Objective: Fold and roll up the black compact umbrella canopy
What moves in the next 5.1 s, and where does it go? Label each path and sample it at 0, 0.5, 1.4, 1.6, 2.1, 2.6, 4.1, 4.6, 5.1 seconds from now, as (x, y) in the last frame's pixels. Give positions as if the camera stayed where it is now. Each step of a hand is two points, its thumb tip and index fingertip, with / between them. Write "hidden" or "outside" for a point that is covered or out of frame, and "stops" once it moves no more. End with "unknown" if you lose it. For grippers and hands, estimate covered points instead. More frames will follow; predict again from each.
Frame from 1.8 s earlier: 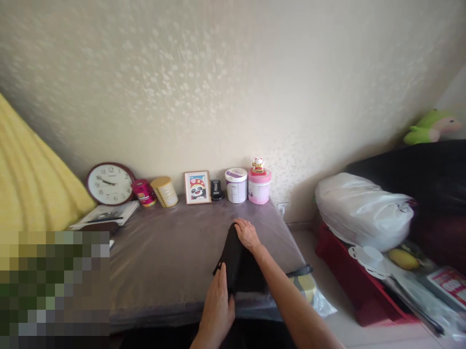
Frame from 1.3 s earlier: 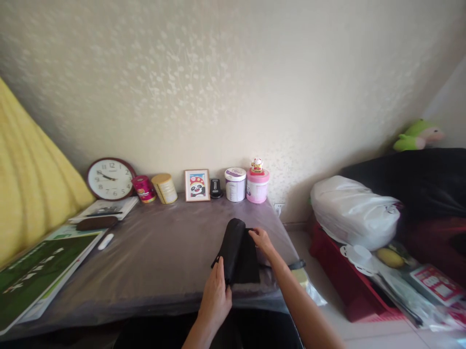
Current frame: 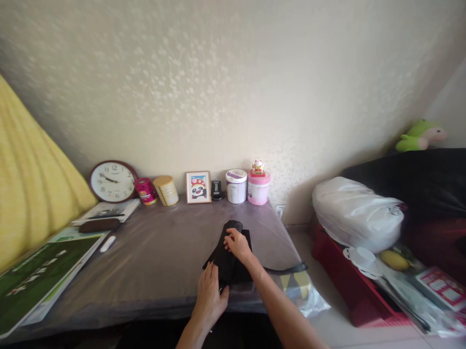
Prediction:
right hand: (227, 239)/(224, 232) (225, 247)/(218, 246) (248, 224)/(246, 222) (248, 230)/(244, 233) (239, 239)/(236, 238) (236, 234)/(235, 235) (226, 234)/(226, 235) (220, 237)/(222, 234) (221, 239)/(226, 232)

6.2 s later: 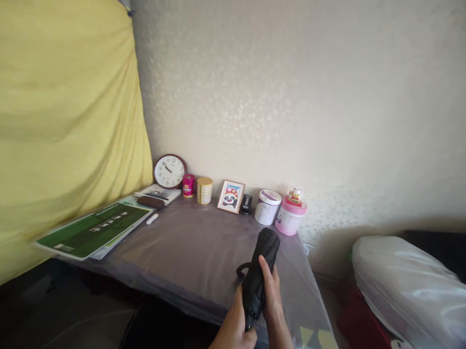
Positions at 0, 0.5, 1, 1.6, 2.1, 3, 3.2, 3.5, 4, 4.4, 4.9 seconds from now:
black compact umbrella: (259, 272) (257, 277) (256, 278) (256, 278) (257, 274) (252, 274) (252, 275) (250, 276) stops
left hand: (253, 333)/(247, 280) (251, 339)/(250, 288) (250, 338)/(250, 289) (249, 332)/(244, 284) (246, 308)/(239, 265) (231, 305)/(246, 276) (232, 305)/(246, 278) (232, 307)/(245, 281) (225, 317)/(231, 280) (220, 316)/(235, 278) (221, 315)/(233, 278)
right hand: (261, 258)/(259, 258) (260, 260)/(256, 260) (260, 261)/(256, 261) (258, 264)/(256, 260) (256, 266)/(258, 261) (259, 284)/(258, 283) (256, 278)/(256, 278) (247, 270)/(246, 271) (257, 260)/(256, 259) (247, 270)/(240, 261) (273, 280)/(270, 272)

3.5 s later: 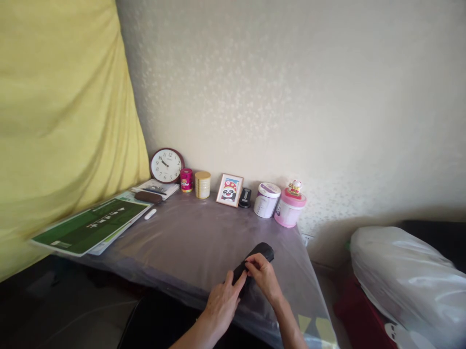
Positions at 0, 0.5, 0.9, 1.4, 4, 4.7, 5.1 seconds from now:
black compact umbrella: (249, 268) (246, 271) (246, 270) (248, 271) (252, 261) (264, 276) (265, 278)
left hand: (232, 297)/(244, 273) (225, 307)/(231, 271) (220, 307)/(235, 270) (221, 305)/(232, 270) (237, 295)/(239, 272) (232, 300)/(238, 263) (229, 305)/(240, 268)
right hand: (247, 262)/(246, 263) (256, 252)/(255, 251) (246, 262)/(239, 254) (272, 271)/(269, 264) (275, 277)/(276, 284) (298, 266)/(292, 256) (276, 251)/(268, 247)

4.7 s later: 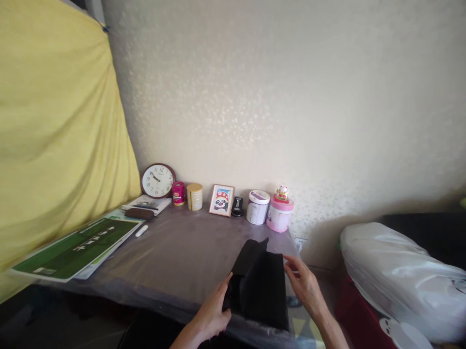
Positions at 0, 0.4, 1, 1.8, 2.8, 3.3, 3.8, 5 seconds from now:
left hand: (226, 310)/(231, 271) (224, 316)/(233, 277) (224, 322)/(237, 287) (229, 328)/(245, 280) (228, 326)/(244, 278) (228, 328)/(243, 279) (232, 328)/(241, 283) (240, 310)/(246, 277)
right hand: (287, 267)/(282, 258) (266, 254)/(259, 252) (244, 252)/(240, 252) (250, 247)/(245, 251) (289, 275)/(289, 277) (272, 265)/(270, 267) unknown

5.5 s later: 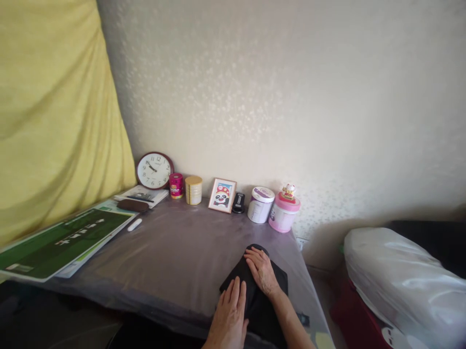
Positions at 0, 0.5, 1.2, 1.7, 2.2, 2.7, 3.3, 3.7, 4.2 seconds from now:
left hand: (239, 323)/(245, 283) (231, 338)/(242, 285) (226, 330)/(240, 284) (226, 329)/(240, 284) (227, 335)/(238, 285) (228, 330)/(236, 287) (245, 313)/(250, 292) (236, 321)/(242, 286) (235, 322)/(242, 284)
right hand: (249, 260)/(243, 256) (253, 249)/(248, 247) (294, 280)/(290, 281) (281, 276)/(282, 284) unknown

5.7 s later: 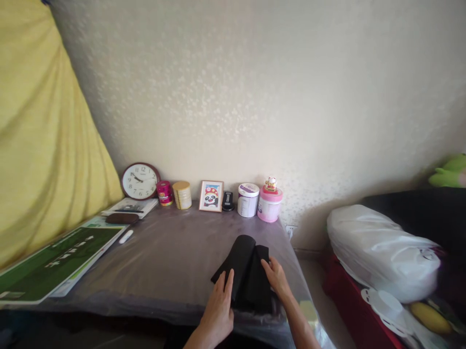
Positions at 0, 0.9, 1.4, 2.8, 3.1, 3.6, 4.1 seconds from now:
right hand: (262, 260)/(262, 262) (236, 245)/(239, 240) (230, 251)/(227, 249) (268, 253)/(266, 257) (261, 252)/(261, 257) (259, 249)/(257, 253) (243, 239)/(245, 237)

